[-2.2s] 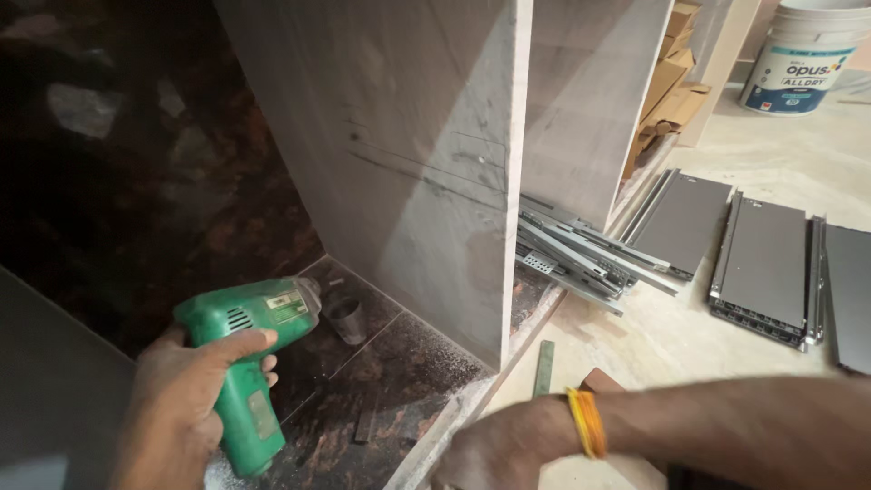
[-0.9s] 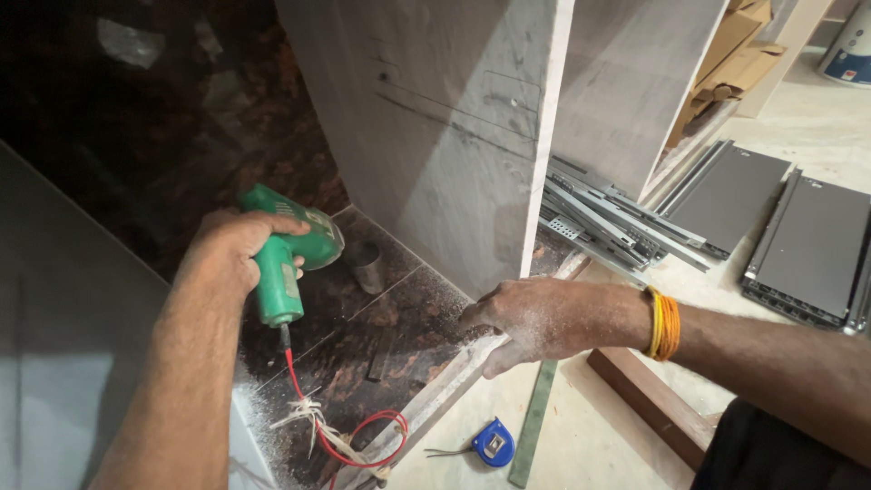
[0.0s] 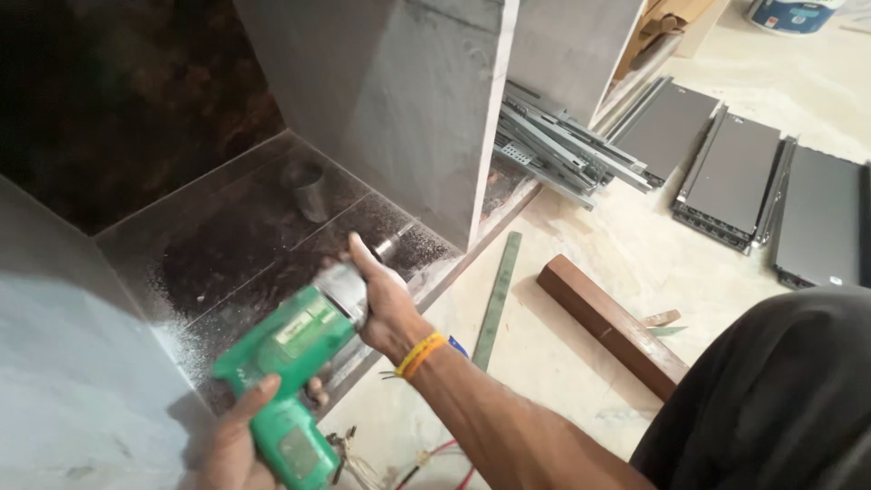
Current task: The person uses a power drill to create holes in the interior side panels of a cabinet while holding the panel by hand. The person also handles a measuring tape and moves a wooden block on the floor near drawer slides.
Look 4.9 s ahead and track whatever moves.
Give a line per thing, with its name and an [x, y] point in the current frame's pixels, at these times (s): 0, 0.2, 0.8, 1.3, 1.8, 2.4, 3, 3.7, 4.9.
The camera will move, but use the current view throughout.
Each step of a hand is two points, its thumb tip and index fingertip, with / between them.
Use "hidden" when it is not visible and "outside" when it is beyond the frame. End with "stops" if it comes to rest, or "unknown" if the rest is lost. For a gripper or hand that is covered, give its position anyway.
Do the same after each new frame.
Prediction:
green corded power drill: [293, 347] [312, 356] [321, 341] stops
left hand: [275, 373]/[301, 350] [290, 376]/[321, 368] [300, 342]/[330, 342] [303, 344]/[335, 346] [303, 338]/[335, 343] [304, 339]/[334, 343] [305, 335]/[336, 339] [307, 336]/[335, 339] [312, 343]/[333, 346]
right hand: [357, 234]/[339, 252] [356, 260]/[353, 274] [368, 254]/[354, 272] [369, 254]/[356, 273] [372, 253]/[363, 272] [371, 252]/[363, 271] [369, 254]/[364, 270] [366, 261]/[361, 269] [465, 74]/[444, 84]

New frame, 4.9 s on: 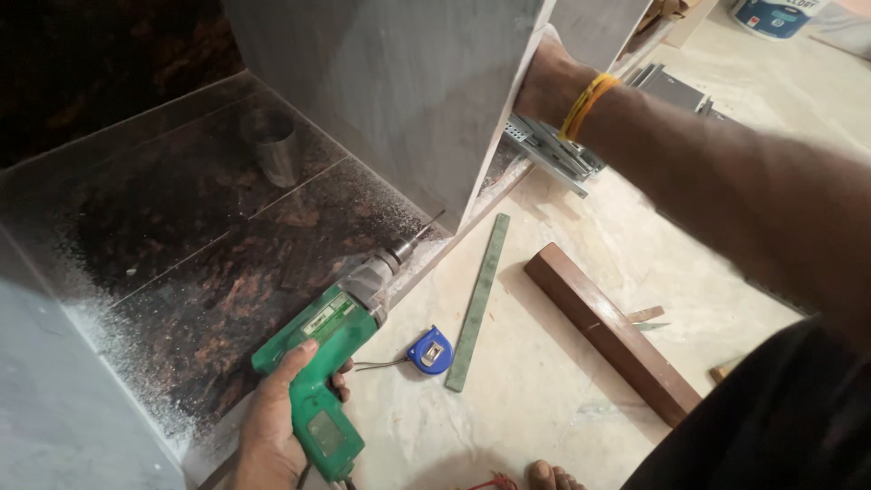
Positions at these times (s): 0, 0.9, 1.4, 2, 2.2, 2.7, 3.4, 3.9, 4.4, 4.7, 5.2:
right hand: [507, 27]/[480, 36] [516, 25]/[475, 52] [514, 23]/[472, 49] [513, 25]/[474, 52] [509, 24]/[473, 50] [514, 23]/[465, 50] [510, 20]/[461, 44] [514, 19]/[469, 46] [508, 19]/[462, 42] [510, 16]/[465, 42] [513, 18]/[474, 43]

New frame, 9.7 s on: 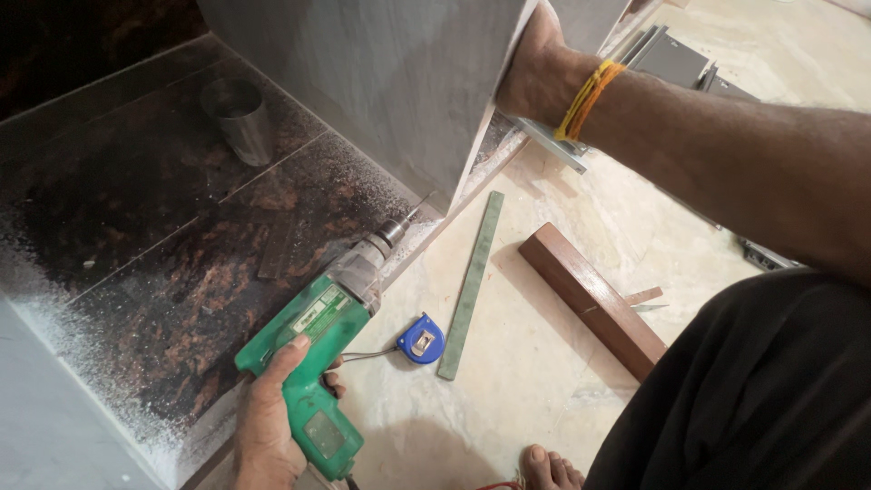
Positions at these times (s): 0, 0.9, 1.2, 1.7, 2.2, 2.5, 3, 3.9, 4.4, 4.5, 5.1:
right hand: outside/[464, 23] [508, 1]/[450, 30] [518, 10]/[465, 38] [568, 257]/[551, 240] [533, 461]/[539, 428] [523, 466]/[527, 438] [539, 477]/[539, 455] outside/[595, 464] [558, 465]/[559, 432] [523, 293]/[531, 268] [456, 106]/[468, 103]

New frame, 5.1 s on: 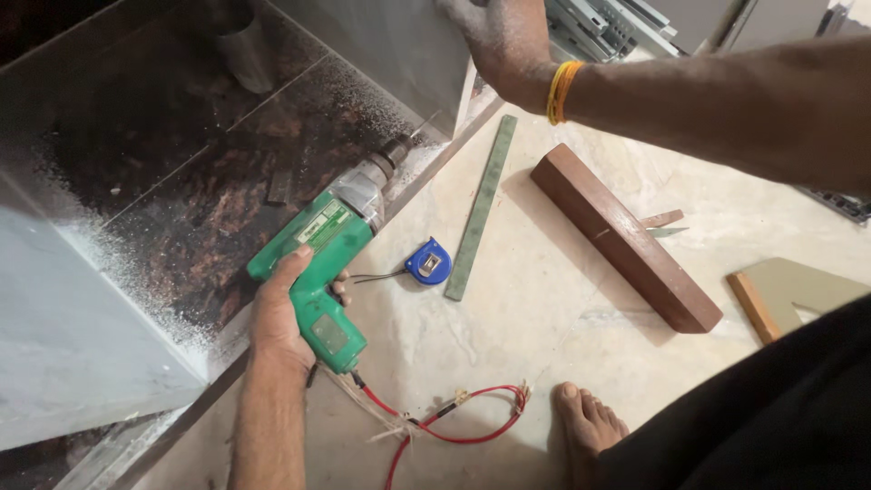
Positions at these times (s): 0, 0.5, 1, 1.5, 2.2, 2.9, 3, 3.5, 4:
green corded power drill: [320, 244] [311, 248] [297, 251] [290, 249] [298, 248] stops
left hand: [304, 251]/[323, 250] [297, 257]/[319, 256] [284, 256]/[304, 253] [277, 255]/[295, 253] [287, 254]/[306, 246] [286, 256]/[306, 250] stops
right hand: [443, 2]/[459, 1] [453, 6]/[471, 20] [460, 22]/[479, 27] [481, 111]/[485, 97] [556, 406]/[562, 390] [560, 403]/[563, 390] [558, 404]/[562, 389] [438, 7]/outside [435, 5]/outside

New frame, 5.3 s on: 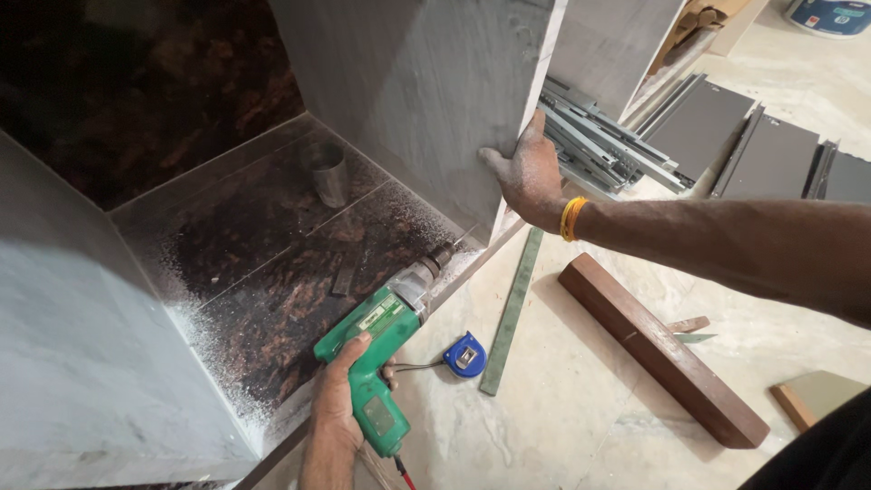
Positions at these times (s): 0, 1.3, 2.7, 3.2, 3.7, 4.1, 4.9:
right hand: [484, 151]/[519, 122] outside unknown

